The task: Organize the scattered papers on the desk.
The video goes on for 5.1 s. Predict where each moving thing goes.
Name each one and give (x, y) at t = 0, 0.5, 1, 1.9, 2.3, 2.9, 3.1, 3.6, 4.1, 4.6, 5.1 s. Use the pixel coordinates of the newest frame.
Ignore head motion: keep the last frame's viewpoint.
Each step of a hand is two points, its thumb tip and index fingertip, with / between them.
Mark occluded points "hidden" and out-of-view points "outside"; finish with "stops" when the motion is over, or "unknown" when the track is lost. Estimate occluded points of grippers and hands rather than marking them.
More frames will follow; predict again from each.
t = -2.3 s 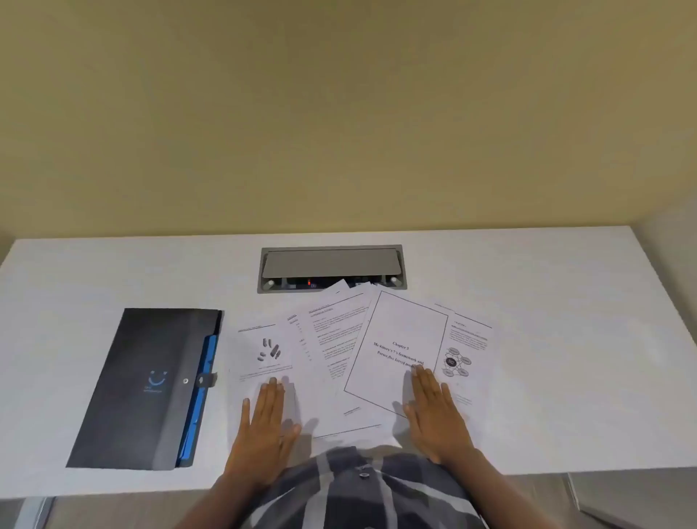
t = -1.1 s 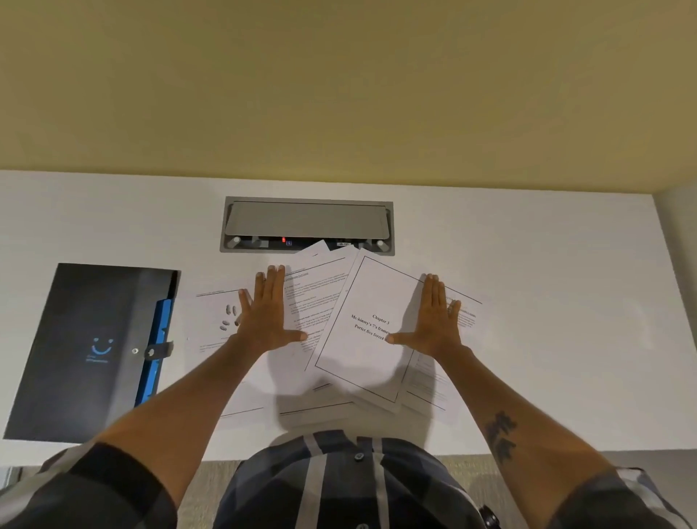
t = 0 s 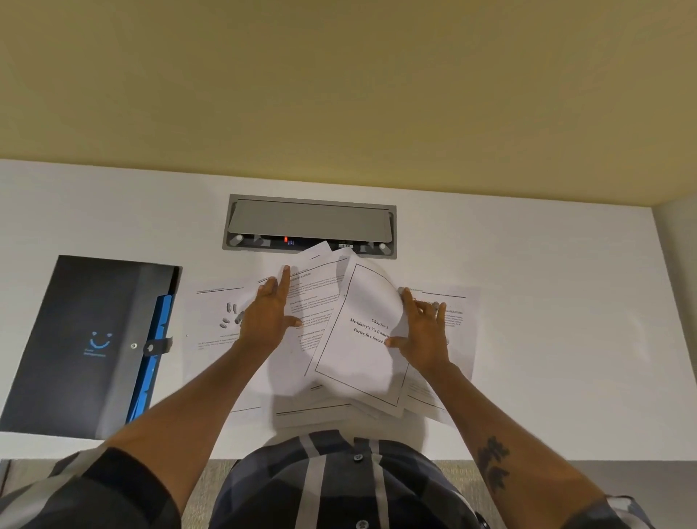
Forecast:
bordered chapter title sheet: (364, 333) (355, 345) (354, 354) (361, 394) (347, 400) (328, 397) (324, 400) (279, 396) (213, 403) (205, 396) (205, 398)
sheet with linked circle diagram: (452, 347) (452, 347) (452, 347) (433, 373) (460, 391) (429, 439) (409, 466) hidden hidden hidden hidden
printed text sheet: (315, 311) (315, 311) (315, 311) (315, 311) (315, 311) (315, 311) (315, 311) (315, 311) (315, 311) (315, 311) (252, 374)
left hand: (299, 323)/(286, 270) (341, 316)/(322, 278) (329, 318)/(327, 315) (313, 350)/(316, 330) (297, 346)/(299, 332) (283, 337)/(284, 329) (278, 340)/(278, 333) (224, 348)/(216, 338) (136, 379)/(132, 367) (129, 370)/(125, 357) (126, 377)/(121, 362)
right hand: (385, 341)/(407, 289) (383, 352)/(397, 307) (431, 313)/(456, 289) (437, 345)/(476, 308) (473, 357)/(490, 345) (434, 335)/(432, 326) (391, 338)/(382, 332) (341, 307)/(324, 322) (290, 303)/(319, 257) (293, 301)/(325, 263) (292, 302)/(320, 257)

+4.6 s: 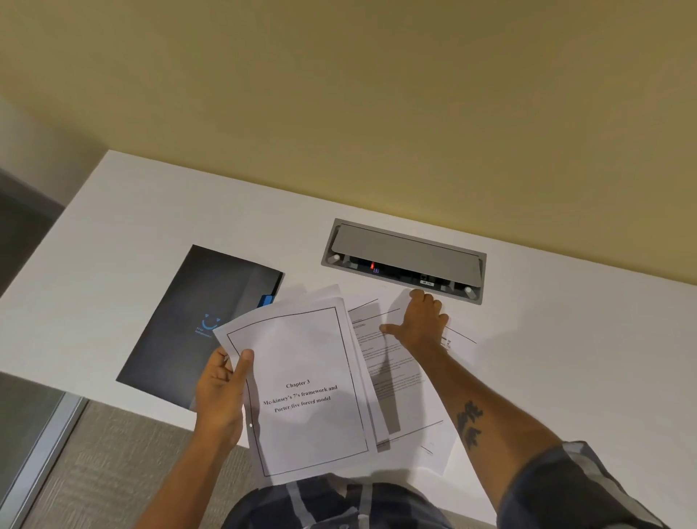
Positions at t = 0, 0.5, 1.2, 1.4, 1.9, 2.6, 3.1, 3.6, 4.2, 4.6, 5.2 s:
bordered chapter title sheet: (301, 393) (301, 394) (302, 391) (307, 390) (330, 398) (327, 415) (313, 416) (314, 402) (318, 396) (338, 398) (332, 421)
printed text sheet: (394, 373) (392, 373) (396, 368) (397, 368) (413, 397) hidden hidden hidden hidden hidden hidden
sheet with radial spoke figure: (458, 354) (458, 354) (458, 354) (458, 354) (458, 354) (439, 388) (439, 379) (467, 376) (568, 361) (435, 404) hidden
left hand: (246, 352)/(244, 340) (244, 357)/(240, 344) (244, 355)/(242, 340) (251, 352)/(249, 336) (285, 349)/(287, 338) (273, 371)/(274, 360) (251, 386)/(258, 375) (257, 370)/(265, 364) (263, 357)/(271, 346) (283, 352)/(289, 343) (280, 377)/(282, 371)
right hand: (380, 324)/(415, 295) (380, 325)/(411, 288) (395, 327)/(406, 310) (409, 340)/(413, 330) (414, 342)/(408, 335) (426, 360)/(440, 342) (443, 388)/(483, 347) (494, 376)/(501, 375) (641, 351)/(631, 350) (441, 350)/(441, 364) (395, 361)/(371, 374)

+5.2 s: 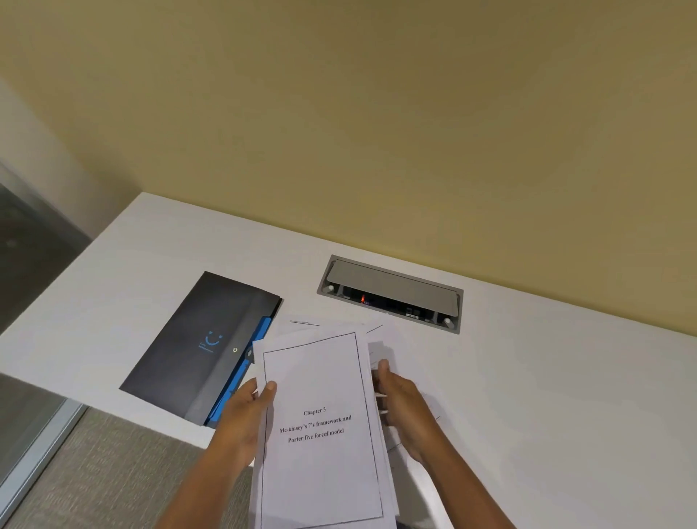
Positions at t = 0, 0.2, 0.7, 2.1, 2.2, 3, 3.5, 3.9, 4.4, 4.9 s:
bordered chapter title sheet: (318, 426) (303, 420) (291, 418) (302, 410) (301, 411) (300, 410) (304, 422) (295, 422) (267, 418) (265, 416)
printed text sheet: (380, 349) (380, 349) (380, 349) (382, 378) (385, 379) (381, 389) hidden hidden hidden hidden
left hand: (274, 382)/(276, 378) (252, 390)/(256, 388) (239, 395)/(244, 393) (249, 383)/(254, 380) (249, 384)/(255, 381) (249, 385)/(254, 386) (255, 399)/(259, 402) (248, 402)/(252, 403) (216, 407)/(218, 398) (213, 406)/(217, 399)
right hand: (375, 364)/(355, 378) (391, 403)/(422, 383) (393, 424)/(433, 392) (399, 416)/(435, 400) (400, 419)/(437, 402) (412, 432)/(409, 427) (362, 446)/(359, 429) (336, 449)/(329, 432) (364, 391)/(390, 335) (374, 403)/(392, 357)

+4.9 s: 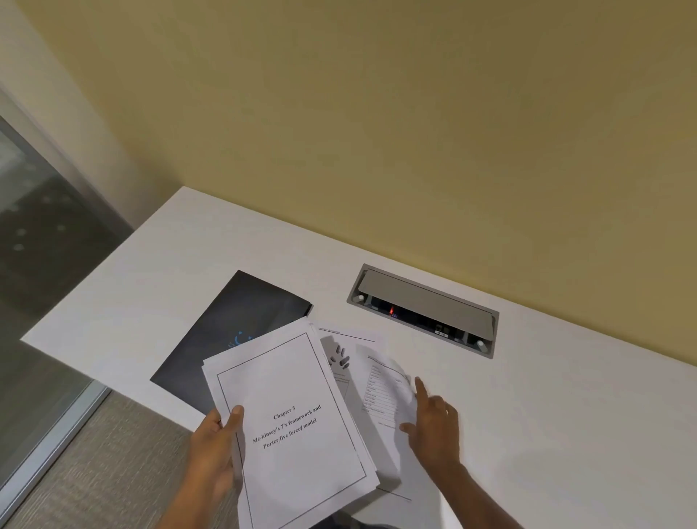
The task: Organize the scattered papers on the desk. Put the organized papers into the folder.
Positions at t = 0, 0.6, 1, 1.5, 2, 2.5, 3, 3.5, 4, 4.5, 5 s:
bordered chapter title sheet: (290, 425) (300, 421) (314, 432) (305, 445) (265, 456) (271, 454) (281, 438) (332, 440) (377, 413) (394, 400) (392, 394)
sheet with printed table: (390, 419) (401, 431) (388, 444) hidden hidden hidden hidden hidden hidden hidden hidden
sheet with seed-shaped figures: (345, 374) (345, 374) (345, 374) (345, 374) (345, 374) (309, 388) (334, 414) hidden hidden hidden hidden
left hand: (240, 410)/(244, 402) (254, 394)/(257, 400) (269, 399)/(276, 397) (259, 414)/(267, 406) (214, 441)/(218, 429) (217, 439)/(221, 432) (234, 419)/(240, 413) (288, 402)/(294, 407) (331, 374)/(331, 363) (356, 404)/(352, 384) (352, 394)/(349, 375)
right hand: (399, 422)/(421, 377) (432, 405)/(429, 397) (386, 396)/(379, 383) (356, 384)/(340, 394) (351, 386)/(376, 332) (355, 392)/(370, 350) (390, 397)/(386, 396) (378, 406)/(371, 398) (421, 399)/(418, 389) (425, 426)/(433, 409) (417, 417)/(420, 401)

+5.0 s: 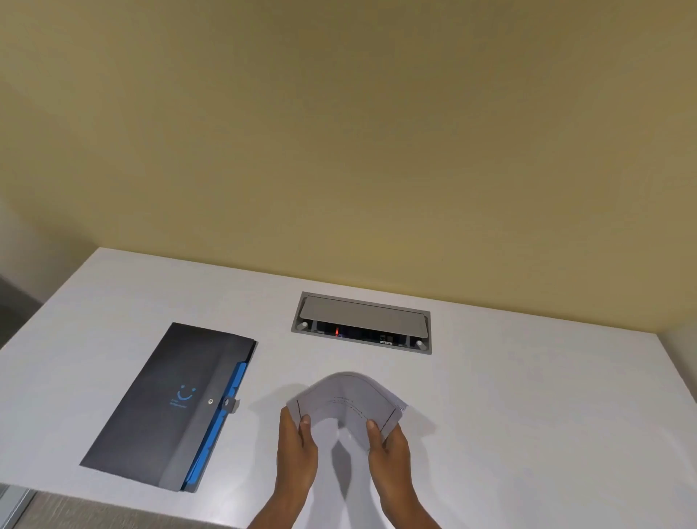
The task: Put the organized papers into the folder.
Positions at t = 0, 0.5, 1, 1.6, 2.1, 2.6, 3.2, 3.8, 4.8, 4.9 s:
black folder with blue dividers: (175, 401) (175, 401) (175, 400) (175, 395) (276, 408) (339, 402) (329, 396) (333, 404) stops
bordered chapter title sheet: (344, 406) (334, 435) (370, 463) (370, 454) (416, 435) (500, 412) (406, 402) (364, 400) (347, 401) (346, 401)
left hand: (307, 417)/(301, 399) (280, 411)/(279, 404) (212, 441)/(186, 408) (197, 425)/(185, 388) (265, 424)/(279, 386) (331, 413)/(345, 387) (325, 413)/(336, 384) (340, 410)/(341, 386) (329, 408)/(325, 384) (331, 410)/(329, 385)
right hand: (371, 422)/(371, 406) (373, 434)/(372, 446) (404, 474)/(400, 484) (402, 467)/(397, 476) (447, 449)/(444, 444) (545, 414)/(546, 433) (434, 366)/(434, 373) (385, 362)/(384, 362) (353, 389)/(364, 372) (353, 388)/(362, 371)

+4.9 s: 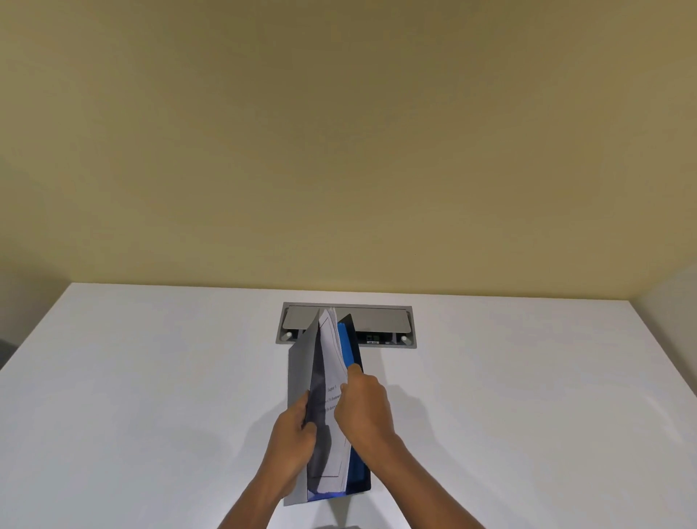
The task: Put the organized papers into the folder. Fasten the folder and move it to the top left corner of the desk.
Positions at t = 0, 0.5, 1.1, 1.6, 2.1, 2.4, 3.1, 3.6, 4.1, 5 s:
black folder with blue dividers: (321, 409) (328, 415) (331, 427) (330, 432) (330, 432) (329, 432) (331, 433) (330, 433) (245, 431) (220, 332)
left hand: (316, 417)/(313, 393) (316, 423)/(321, 399) (355, 431)/(353, 422) (370, 466)/(359, 423) (355, 472)/(342, 427) (352, 471)/(343, 426) (345, 466)/(341, 426) (261, 467)/(263, 451) (182, 475)/(182, 468) (176, 355)/(181, 357)
right hand: (337, 392)/(345, 374) (323, 398)/(329, 390) (353, 414)/(355, 406) (406, 467)/(398, 458) (383, 431)/(381, 435) (371, 426)/(374, 429) (371, 424)/(372, 419) (360, 469)/(376, 458) (273, 465)/(289, 441) (229, 364)/(258, 343)

